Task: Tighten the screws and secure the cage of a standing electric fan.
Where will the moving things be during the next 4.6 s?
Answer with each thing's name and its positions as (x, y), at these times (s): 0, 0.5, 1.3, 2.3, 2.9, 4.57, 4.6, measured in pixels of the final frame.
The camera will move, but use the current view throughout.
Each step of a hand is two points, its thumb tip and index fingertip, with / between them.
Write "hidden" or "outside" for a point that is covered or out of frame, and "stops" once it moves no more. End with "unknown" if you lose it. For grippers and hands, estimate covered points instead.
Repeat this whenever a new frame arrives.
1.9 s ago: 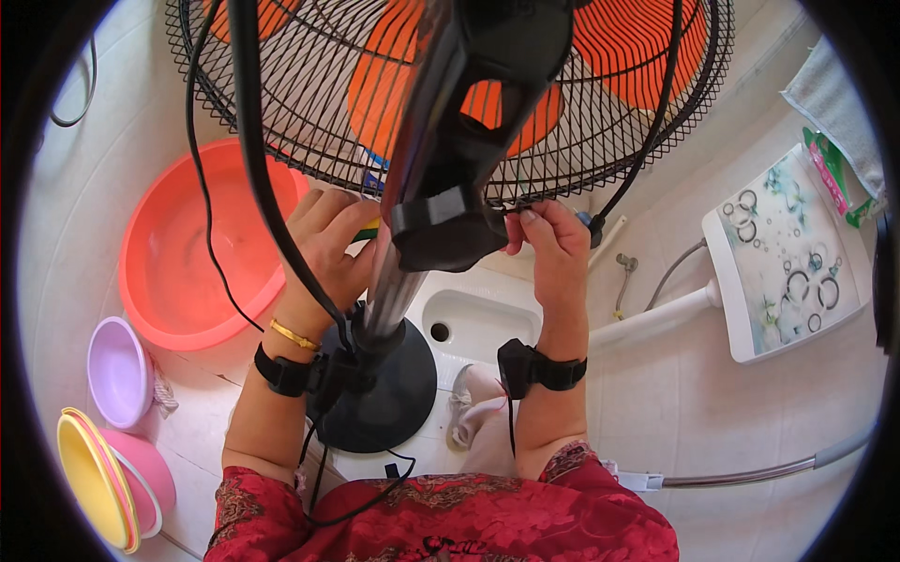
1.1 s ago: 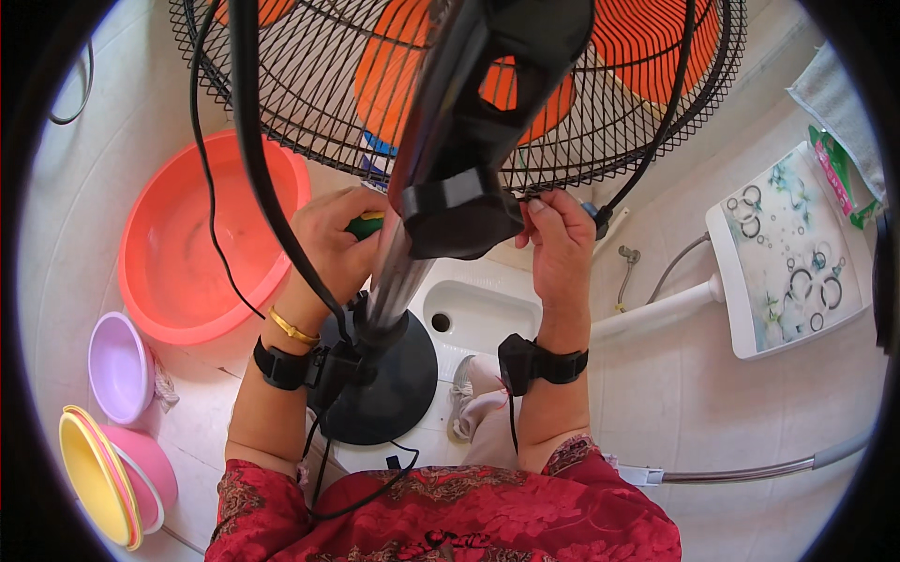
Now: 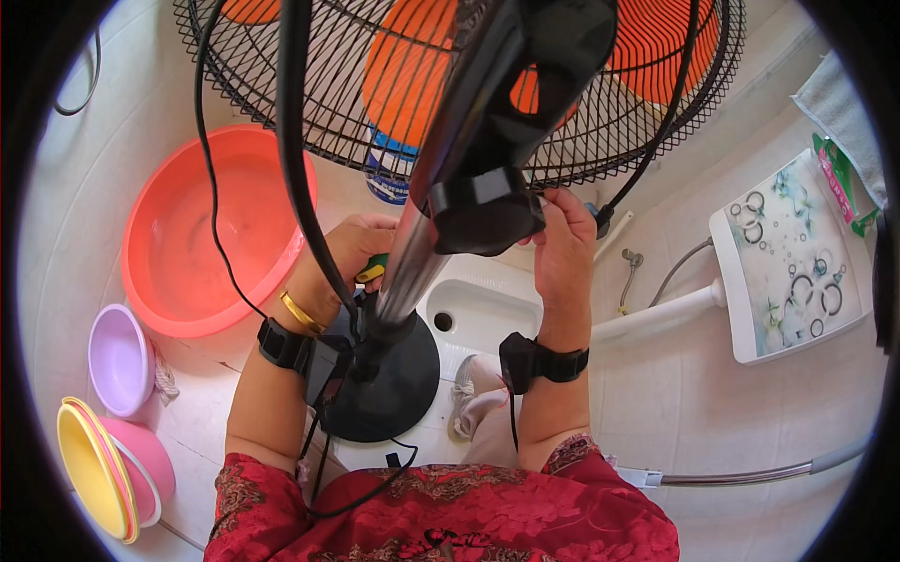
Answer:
black standing fan with orange blades: (499, 110) (499, 108) (489, 105) (489, 110) (475, 112) (487, 111) (488, 111)
green and yellow screwdriver: (374, 267) (390, 216) (382, 218) hidden hidden (379, 214) (379, 214)
left hand: (407, 239)/(415, 230) (404, 222)/(400, 200) (400, 223)/(394, 212) (415, 226)/(424, 236) (403, 235)/(406, 234) (403, 224)/(399, 206) (405, 224)/(401, 206)

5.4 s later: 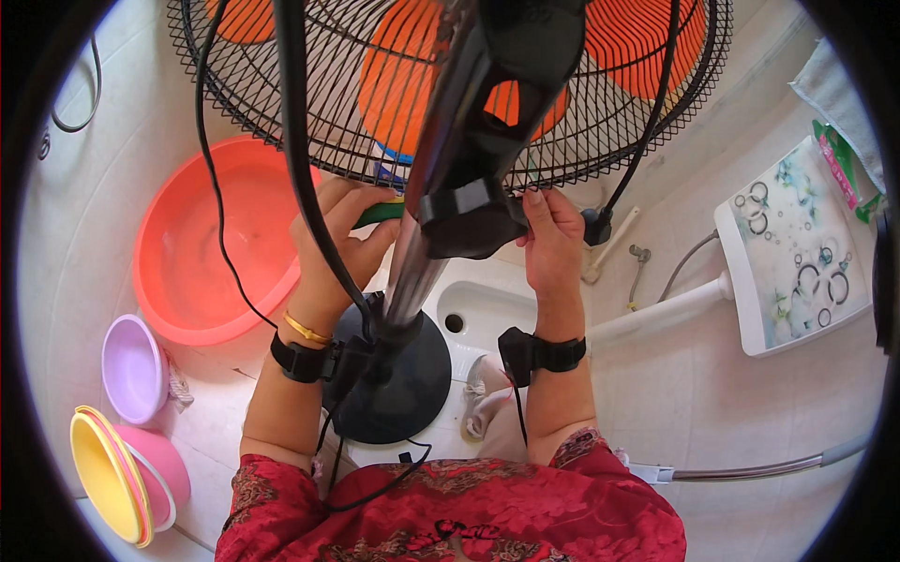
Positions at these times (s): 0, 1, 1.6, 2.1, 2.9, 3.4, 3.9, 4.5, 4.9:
black standing fan with orange blades: (488, 117) (489, 115) (471, 117) (458, 117) (468, 114) (477, 111) stops
green and yellow screwdriver: (388, 211) (384, 264) (379, 235) (368, 232) (379, 241) (379, 230) (380, 270) (379, 220) (381, 229)
left hand: (395, 225)/(390, 201) (409, 227)/(415, 230) (403, 243)/(405, 227) (388, 250)/(391, 227) (390, 239)/(392, 213) (396, 232)/(393, 219) (406, 229)/(413, 237) (394, 235)/(393, 211) (394, 235)/(397, 214)

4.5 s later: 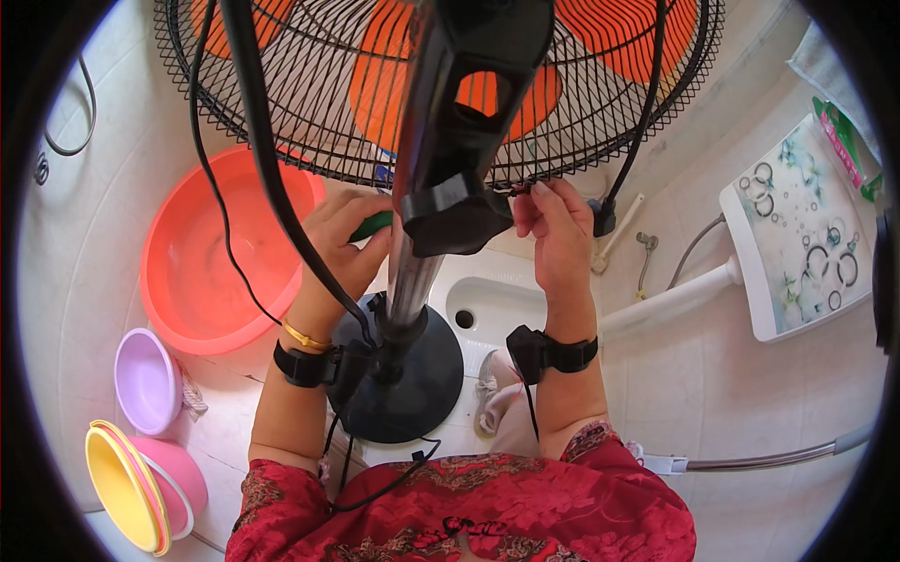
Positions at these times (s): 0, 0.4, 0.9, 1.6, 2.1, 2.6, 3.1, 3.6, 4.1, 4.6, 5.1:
black standing fan with orange blades: (467, 110) (467, 109) (464, 108) (343, 111) (313, 66) (309, 59) (298, 54) (386, 102) (469, 94) (502, 88) (539, 84)
green and yellow screwdriver: (377, 222) (379, 230) (380, 271) (378, 238) (339, 293) (269, 321) (224, 335) (248, 326) (252, 324) (257, 337) (266, 332)
left hand: (393, 235)/(390, 212) (392, 236)/(394, 215) (396, 236)/(406, 232) (357, 240)/(370, 248) (319, 290)/(339, 306) (263, 334)/(289, 329) (223, 349)/(244, 338) (262, 331)/(269, 332) (263, 327)/(267, 330) (267, 337)/(271, 339) (277, 333)/(282, 336)
right hand: (540, 186)/(522, 190) (537, 182)/(521, 194) (539, 182)/(520, 195) (535, 191)/(531, 183) (507, 188)/(501, 191) (509, 195)/(501, 198) (466, 244)/(463, 244) (381, 343)/(395, 260) (378, 285)/(400, 283) (394, 282)/(408, 273) (419, 274)/(427, 263)

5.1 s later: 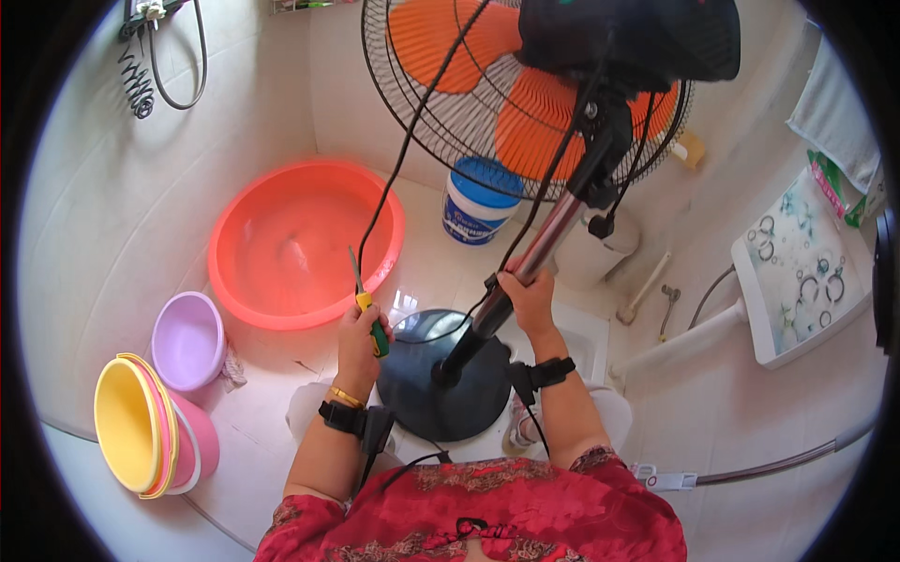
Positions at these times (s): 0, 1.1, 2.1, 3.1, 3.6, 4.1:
black standing fan with orange blades: (599, 152) (594, 145) (595, 142) (569, 148) (545, 139) (532, 142)
green and yellow screwdriver: (364, 302) (372, 305) (367, 307) (362, 313) (383, 320) (440, 286)
left hand: (374, 305)/(377, 309) (392, 309)/(389, 311) (385, 308)/(383, 311) (379, 313)/(380, 310) (399, 324)/(403, 317) (437, 292)/(441, 291)
right hand: (502, 275)/(508, 268) (500, 277)/(510, 269) (502, 276)/(510, 269) (496, 281)/(505, 275) (500, 290)/(503, 271) (552, 254)/(557, 228)

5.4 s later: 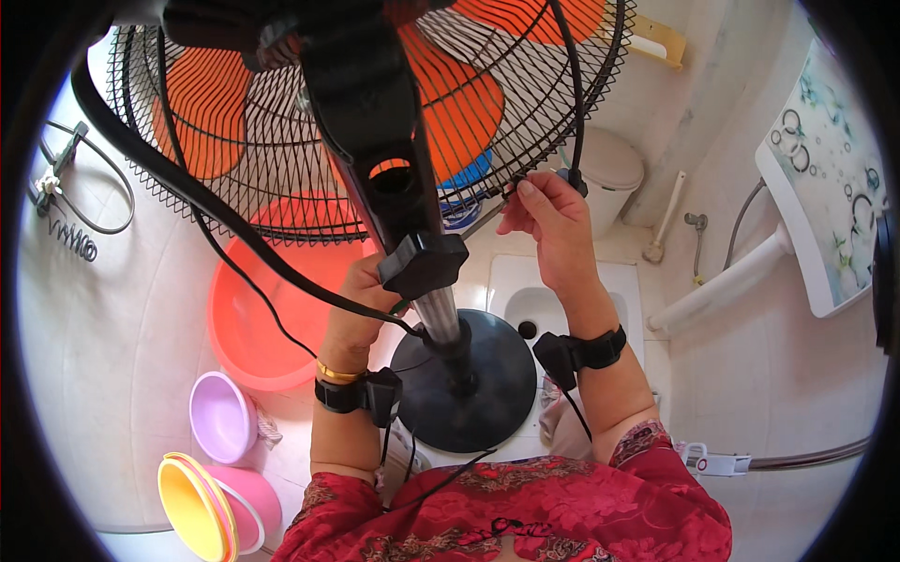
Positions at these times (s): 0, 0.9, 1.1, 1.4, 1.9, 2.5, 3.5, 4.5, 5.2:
black standing fan with orange blades: (387, 169) (401, 168) (401, 168) (406, 167) (464, 152) (473, 123) (400, 167) stops
green and yellow screwdriver: (402, 303) (399, 298) (397, 298) (394, 296) (430, 247) (439, 260) (159, 375) (171, 336) (166, 321)
left hand: (412, 276)/(422, 269) (408, 272)/(410, 243) (408, 267)/(409, 247) (406, 263)/(410, 264) (412, 257)/(421, 243) (418, 276)/(429, 261) (171, 390)/(169, 374) (179, 345)/(183, 339) (171, 339)/(188, 330)
right hand: (530, 183)/(516, 185) (531, 180)/(512, 195) (530, 181)/(512, 194) (530, 181)/(512, 196) (538, 176)/(521, 189) (552, 218)/(542, 220) (307, 494)/(273, 466) (302, 501)/(274, 492) (316, 494)/(292, 496)

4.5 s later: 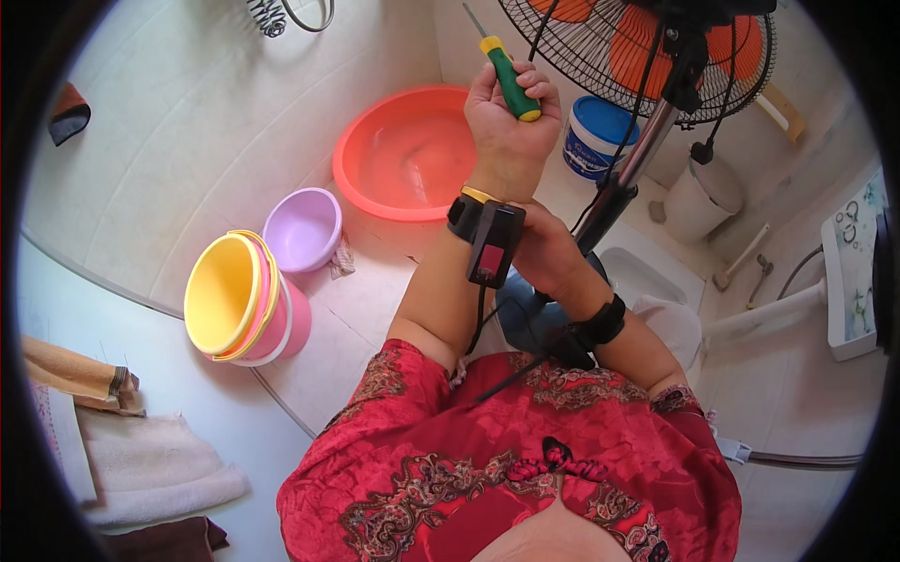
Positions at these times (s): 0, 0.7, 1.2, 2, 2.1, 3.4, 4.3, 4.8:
green and yellow screwdriver: (496, 56) (525, 43) (479, 74) (550, 161) (555, 163) (605, 146) (614, 132) (615, 132)
left hand: (494, 65)/(510, 62) (515, 53)/(534, 58) (474, 74)/(487, 71) (537, 167)/(543, 161) (542, 166)/(548, 160) (609, 136)/(616, 128) stops
right hand: (516, 208)/(481, 201) (522, 215)/(490, 215) (519, 195)/(484, 193) (622, 219)/(614, 226) (635, 213)/(627, 218) (694, 133)/(683, 135) stops

